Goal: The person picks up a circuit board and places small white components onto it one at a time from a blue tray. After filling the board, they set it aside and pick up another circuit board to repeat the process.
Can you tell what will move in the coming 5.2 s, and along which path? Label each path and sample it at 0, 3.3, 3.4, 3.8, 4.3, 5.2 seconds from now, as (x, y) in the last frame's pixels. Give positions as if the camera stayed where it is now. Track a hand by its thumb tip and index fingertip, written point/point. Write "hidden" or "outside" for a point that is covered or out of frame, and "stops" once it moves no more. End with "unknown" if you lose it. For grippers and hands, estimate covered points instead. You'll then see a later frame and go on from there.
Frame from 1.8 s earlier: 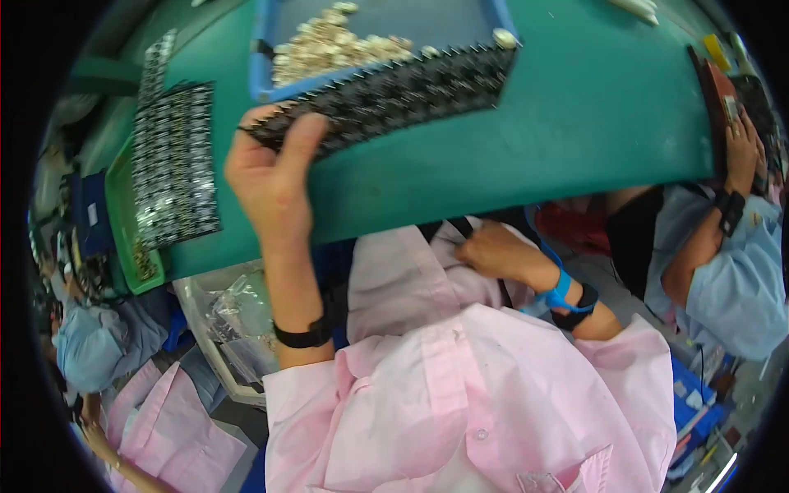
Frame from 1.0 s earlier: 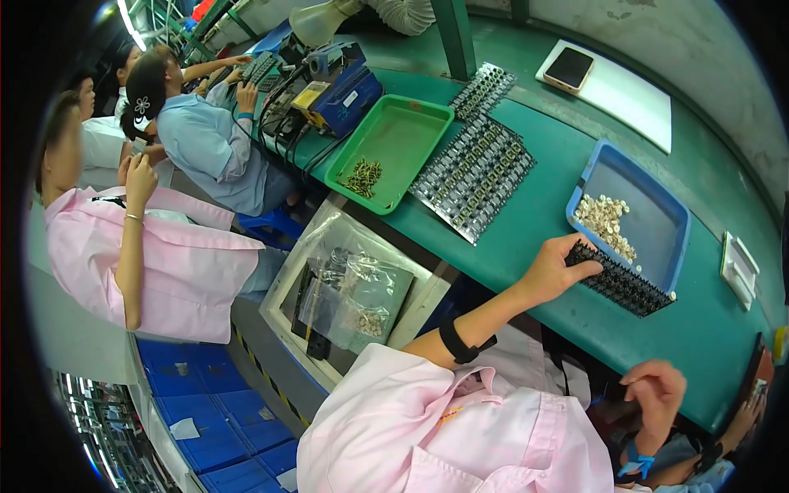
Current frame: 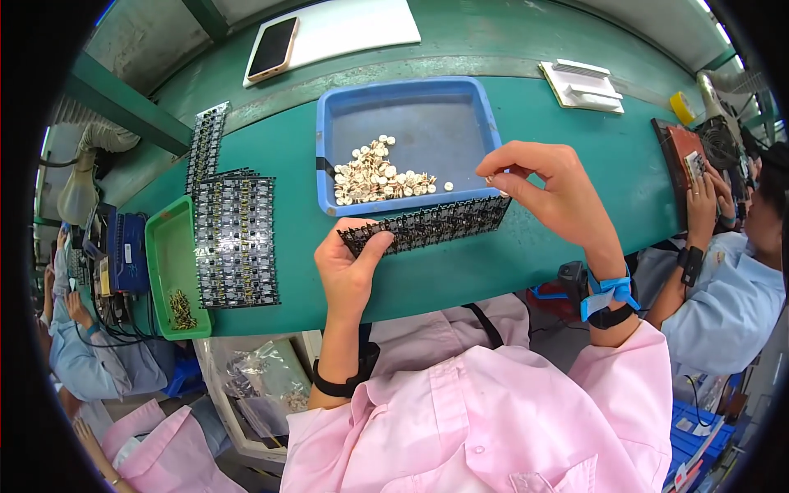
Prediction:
black circuit board panel: (428, 226) (423, 228) (423, 227) (423, 230) (391, 243) (341, 265)
small white round component: (488, 180) (492, 195) (493, 193) (494, 196) (494, 199) (374, 230)
right hand: (504, 178)/(489, 171) (503, 199)/(507, 191) (502, 197)/(507, 189) (501, 200)/(507, 189) (505, 202)/(510, 190) (443, 170)/(444, 163)

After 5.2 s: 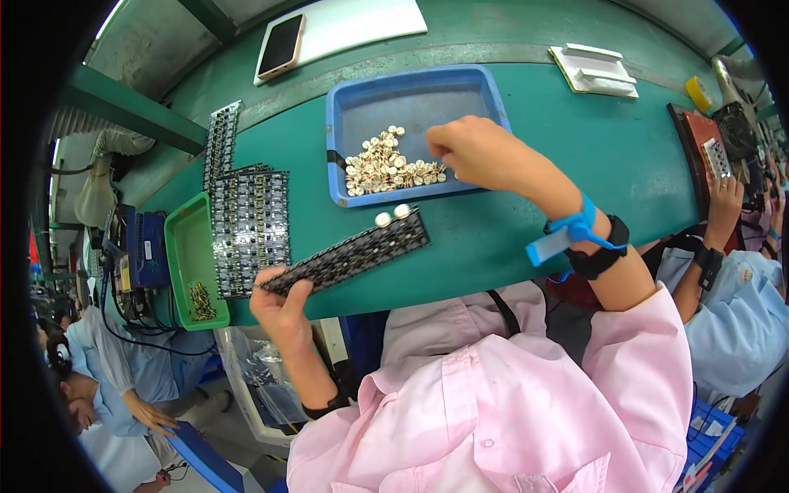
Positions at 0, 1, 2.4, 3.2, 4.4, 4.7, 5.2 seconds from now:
black circuit board panel: (351, 255) (363, 239) (452, 224) hidden hidden (448, 229) (402, 249)
small white round component: (383, 219) (417, 196) (515, 191) hidden hidden hidden (459, 213)
small white round component: hidden hidden (528, 163) (498, 190) (503, 197) (503, 199) (440, 220)
left hand: (308, 281)/(289, 271) (345, 256)/(328, 247) (418, 234)/(404, 224) unknown
right hand: (450, 159)/(450, 151) (461, 119)/(461, 122) (538, 167)/(527, 163) (509, 196)/(502, 183) (517, 197)/(512, 183) (516, 204)/(515, 191) (454, 158)/(459, 150)

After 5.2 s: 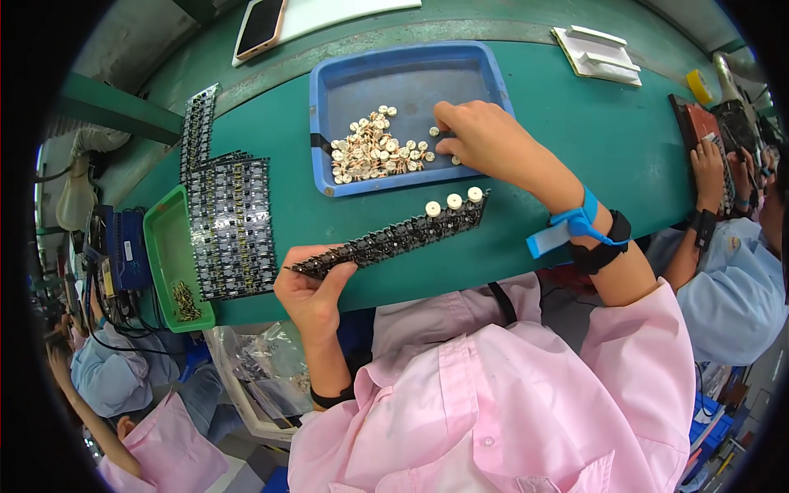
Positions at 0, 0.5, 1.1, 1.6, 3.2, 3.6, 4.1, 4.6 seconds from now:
black circuit board panel: (392, 240) (416, 223) (446, 218) (447, 220) hidden (447, 222) stops
small white round component: (454, 201) (480, 182) (501, 186) hidden hidden hidden hidden hidden
small white round component: (433, 208) (461, 187) hidden hidden hidden hidden hidden hidden
small white round component: (434, 131) (500, 117) (493, 160) (487, 178) (486, 197) stops
left hand: (352, 261)/(331, 248) (377, 241)/(356, 229) (414, 229)/(397, 219) (419, 229)/(403, 219) unknown
right hand: (447, 140)/(452, 132) (508, 116)/(492, 115) (510, 160)/(497, 154) (503, 182)/(493, 169) (505, 198)/(495, 188) (505, 192)/(498, 187) (504, 190)/(498, 180) (506, 196)/(500, 187)

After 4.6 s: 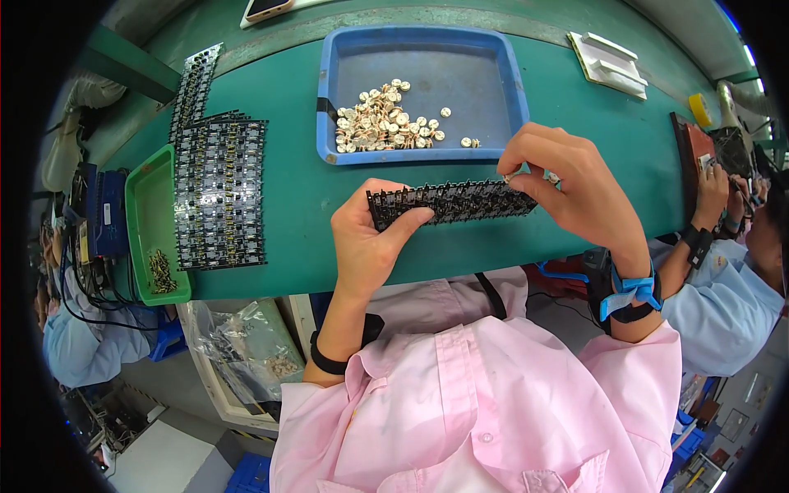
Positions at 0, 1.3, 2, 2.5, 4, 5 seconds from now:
black circuit board panel: (452, 202) (453, 204) (447, 203) (414, 185) (345, 164) (477, 221)
small white round component: hidden hidden hidden hidden (393, 78) (527, 168)
small white round component: hidden hidden hidden hidden (366, 90) (510, 173)
small white round component: (508, 177) (506, 183) (501, 180) (470, 163) (340, 101) (491, 177)
left hand: (427, 209)/(411, 198) (428, 212)/(411, 201) (418, 210)/(400, 197) (390, 199)/(372, 183) (277, 196)/(264, 163) (433, 105)/(432, 94)
right hand: (522, 182)/(518, 171) (518, 190)/(522, 179) (512, 185)/(513, 172) (487, 165)/(486, 155) (439, 95)/(442, 97) (540, 240)/(516, 213)

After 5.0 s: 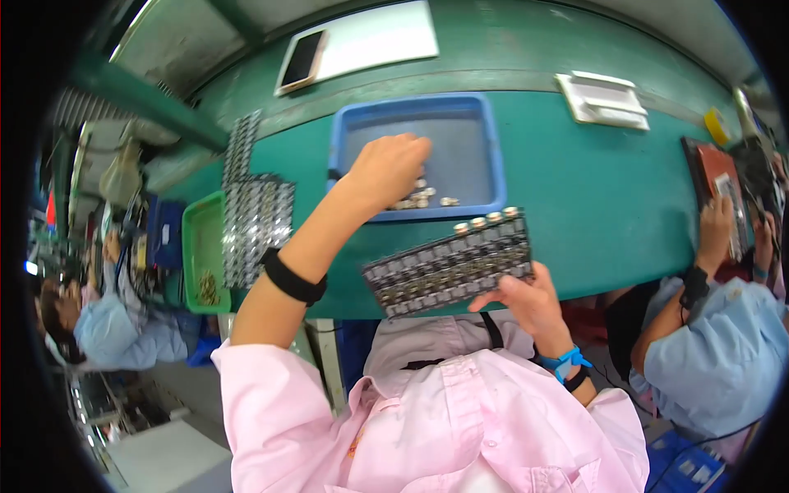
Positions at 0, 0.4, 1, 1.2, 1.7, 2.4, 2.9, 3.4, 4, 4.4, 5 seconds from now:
black circuit board panel: (450, 265) (449, 254) (443, 243) (445, 236) (443, 235) (439, 240) (439, 239) (441, 238) (442, 239) (441, 241) (441, 245)
small white round component: (494, 217) hidden hidden hidden hidden (475, 197) (473, 197) (470, 194) (473, 193) (473, 193) (479, 192)
small white round component: (478, 223) hidden hidden hidden hidden (456, 202) (455, 201) (452, 200) (454, 198) (455, 198) (462, 199)
small white round component: (461, 228) hidden hidden hidden hidden (438, 206) (437, 205) (434, 203) (436, 201) (437, 203) (444, 205)
small white round component: hidden (385, 160) (367, 185) (352, 193) (329, 210) (419, 202) (421, 204) (423, 205) (427, 205) stops
left hand: (419, 168)/(418, 159) (407, 163)/(413, 156) (361, 191)/(369, 180) (348, 196)/(355, 188) (327, 208)/(329, 197) (410, 204)/(420, 193) (410, 211)/(424, 195) (413, 213)/(427, 198) (420, 206)/(425, 197) (423, 210)/(427, 201) (388, 163)/(390, 152)
right hand: (505, 280)/(488, 258) (490, 274)/(472, 260) (479, 257)/(461, 249) (482, 253)/(463, 242) (482, 252)/(464, 238) (488, 256)/(468, 244) (488, 255)/(467, 244) (488, 257)/(470, 244) (491, 256)/(470, 243) stops

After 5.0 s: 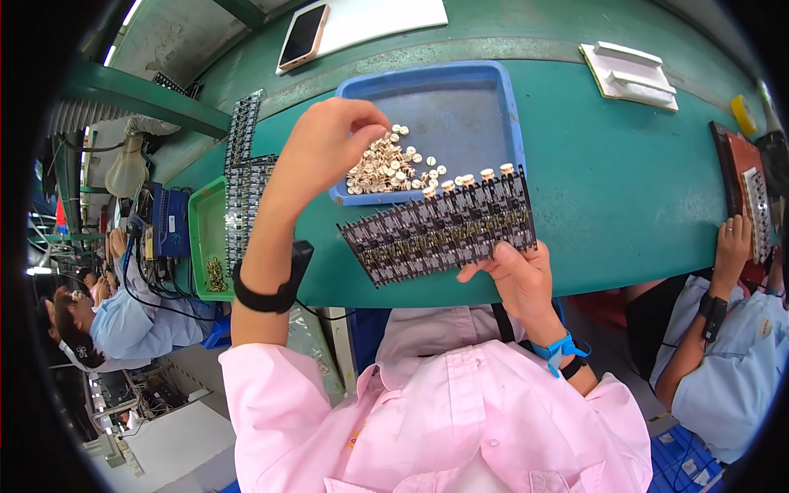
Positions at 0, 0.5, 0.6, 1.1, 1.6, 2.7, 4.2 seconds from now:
small white round component: hidden hidden hidden (404, 173) (407, 177) (411, 191) (419, 200)
left hand: (386, 141)/(390, 128) (408, 125)/(408, 117) (407, 117)/(408, 110) (398, 174)/(418, 167) (402, 177)/(421, 168) (407, 190)/(417, 186) (415, 200)/(415, 196)

